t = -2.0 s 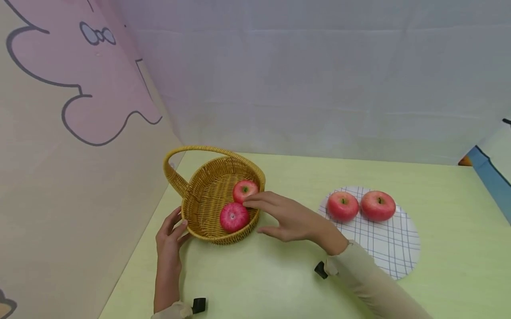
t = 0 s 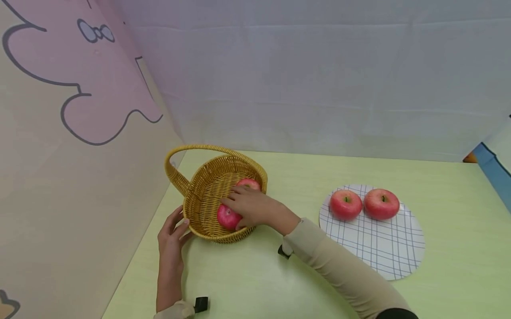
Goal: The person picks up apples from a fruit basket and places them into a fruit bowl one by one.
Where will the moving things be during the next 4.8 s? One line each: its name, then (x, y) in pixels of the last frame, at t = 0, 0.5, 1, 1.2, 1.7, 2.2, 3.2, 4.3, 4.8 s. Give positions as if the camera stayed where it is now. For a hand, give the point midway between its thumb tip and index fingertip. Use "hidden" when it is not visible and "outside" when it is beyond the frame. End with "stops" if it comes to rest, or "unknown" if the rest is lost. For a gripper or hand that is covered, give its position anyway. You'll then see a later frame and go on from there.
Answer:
deep pink-red apple: (230, 216) (226, 213) (228, 208) (230, 206) (240, 204) (252, 207) (289, 210) (342, 213) (368, 220)
right hand: (227, 216) (222, 213) (224, 208) (227, 205) (237, 205) (248, 208) (286, 213) (339, 215) (365, 220)

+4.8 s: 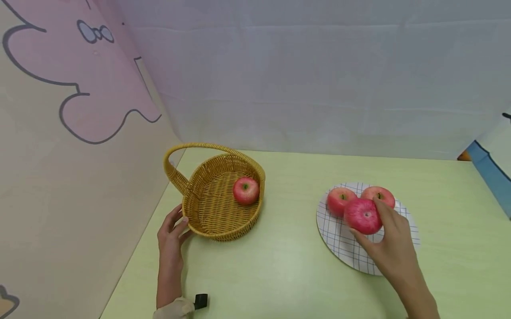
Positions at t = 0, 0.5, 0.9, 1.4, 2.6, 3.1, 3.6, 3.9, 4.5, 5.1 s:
deep pink-red apple: (363, 216) (377, 223) (385, 228) stops
right hand: (361, 216) (375, 225) (383, 228) (383, 230) (384, 221) (376, 219) (348, 216) (330, 215) (287, 212) (260, 209)

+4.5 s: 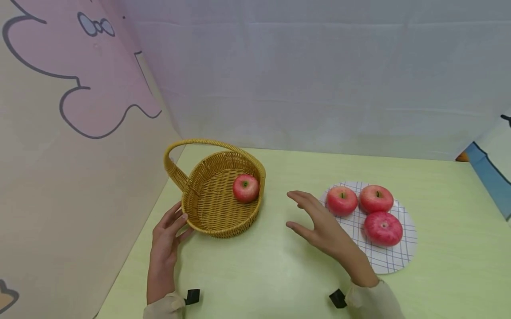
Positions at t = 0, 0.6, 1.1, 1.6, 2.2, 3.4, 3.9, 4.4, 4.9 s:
red apple with green stem: (246, 188) (246, 188) (246, 188) (246, 188) hidden (242, 188) (240, 189) (235, 189) (230, 190)
right hand: (286, 211) (260, 207) (240, 203) (227, 192) (229, 183) (237, 186) (237, 187) (229, 188) (224, 189)

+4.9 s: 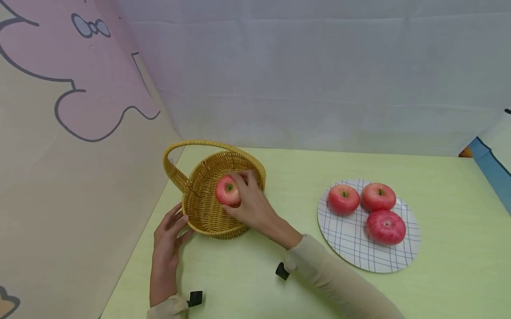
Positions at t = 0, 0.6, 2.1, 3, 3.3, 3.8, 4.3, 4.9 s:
red apple with green stem: (230, 191) (232, 195) (287, 206) (336, 212) (346, 218) (346, 225) (345, 228) (342, 228)
right hand: (224, 190) (225, 196) (284, 207) (335, 211) (344, 216) (344, 220) (343, 223) (340, 224)

